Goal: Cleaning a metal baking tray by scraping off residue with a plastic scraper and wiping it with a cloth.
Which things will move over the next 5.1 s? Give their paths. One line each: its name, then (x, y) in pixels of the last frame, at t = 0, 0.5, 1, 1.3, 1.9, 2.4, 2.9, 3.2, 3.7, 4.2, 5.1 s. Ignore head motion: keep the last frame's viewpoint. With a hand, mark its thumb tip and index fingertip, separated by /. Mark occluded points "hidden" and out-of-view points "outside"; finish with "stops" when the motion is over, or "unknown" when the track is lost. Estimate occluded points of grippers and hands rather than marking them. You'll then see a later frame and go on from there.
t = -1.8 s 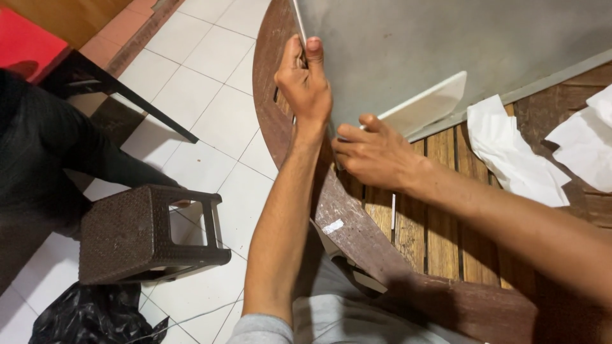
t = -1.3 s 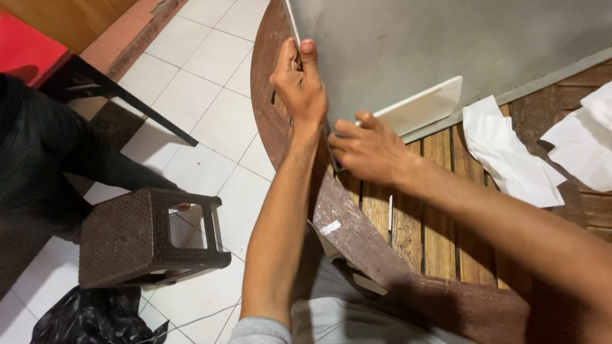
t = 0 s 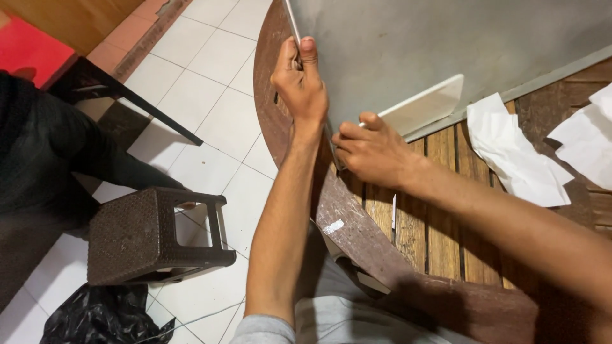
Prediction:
metal baking tray: (457, 40) (458, 38) (463, 29) (462, 28) (462, 30) (460, 31) (459, 34) (460, 34) (453, 35) (453, 37) (437, 44)
white plastic scraper: (407, 117) (431, 113) (417, 130) (435, 158) (436, 134) (413, 111) (412, 117) (414, 116) (408, 114) (414, 108) (464, 150)
left hand: (307, 40)/(309, 66) (309, 42)/(311, 67) (309, 41)/(311, 66) (309, 42)/(316, 57) (308, 40)/(315, 61) (307, 42)/(316, 59) (306, 41)/(315, 59) (308, 42)/(317, 60) (307, 41)/(315, 58) (307, 41)/(315, 59) (297, 57)/(301, 79)
right hand: (346, 152)/(350, 152) (374, 151)/(368, 152) (360, 131)/(346, 119) (367, 136)/(395, 97) (391, 116)/(384, 112) (349, 128)/(355, 130) (358, 146)/(354, 144) (359, 143)/(355, 145) (357, 145)/(354, 147) (359, 144)/(356, 145) (470, 100)/(473, 95)

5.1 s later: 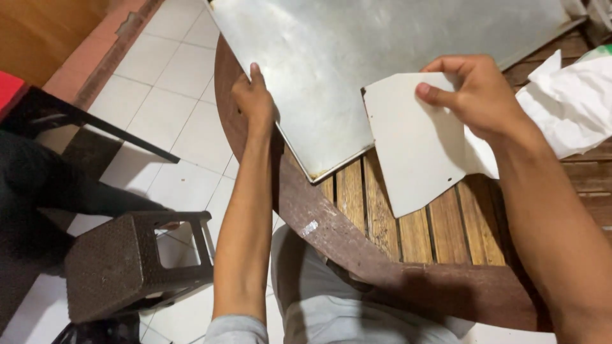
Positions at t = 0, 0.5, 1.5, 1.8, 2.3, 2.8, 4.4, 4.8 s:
metal baking tray: (382, 43) (387, 55) (379, 58) stops
white plastic scraper: (417, 141) (406, 155) (332, 152) (352, 152) (358, 132) (361, 128) (524, 238) (524, 238)
small white paper towel: (481, 153) (481, 153) (481, 153) (493, 172) (424, 194) (449, 233) (503, 172) (294, 101)
left hand: (252, 68)/(260, 90) (252, 86)/(259, 95) (325, 184)/(311, 164) (336, 169)/(331, 151) (339, 154)/(336, 162) (336, 148)/(334, 159) (526, 244)/(492, 168) (258, 162)/(247, 149)
right hand: (414, 93)/(417, 88) (400, 102)/(400, 98) (437, 167)/(436, 147) (470, 148)/(465, 137) (399, 142)/(403, 129) (440, 204)/(430, 202) (537, 133)/(560, 109) (308, 93)/(295, 83)

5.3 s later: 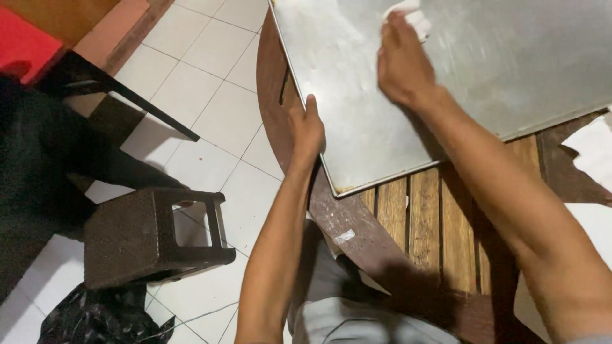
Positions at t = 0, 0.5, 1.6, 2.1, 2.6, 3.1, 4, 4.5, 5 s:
metal baking tray: (449, 62) (451, 57) (447, 69) (449, 70) (445, 72) (442, 70) (444, 55) (423, 52) (415, 53)
small white paper towel: (407, 21) (349, 170) (357, 168) (409, 145) (438, 137) (362, 164) (414, 101) (480, 48) (457, 61)
left hand: (308, 95)/(312, 112) (292, 93)/(300, 97) (294, 109)/(299, 107) (293, 111)/(300, 108) (295, 117)/(300, 112) (297, 114)/(298, 106) (295, 112)/(300, 108) (297, 114)/(298, 109) (301, 114)/(302, 121)
right hand: (383, 49)/(383, 22) (354, 173)/(339, 181) (365, 189)/(359, 192) (412, 163)/(402, 164) (450, 151)/(436, 147) (364, 184)/(363, 186) (411, 104)/(410, 97) (476, 62)/(469, 56) (456, 86)/(439, 76)

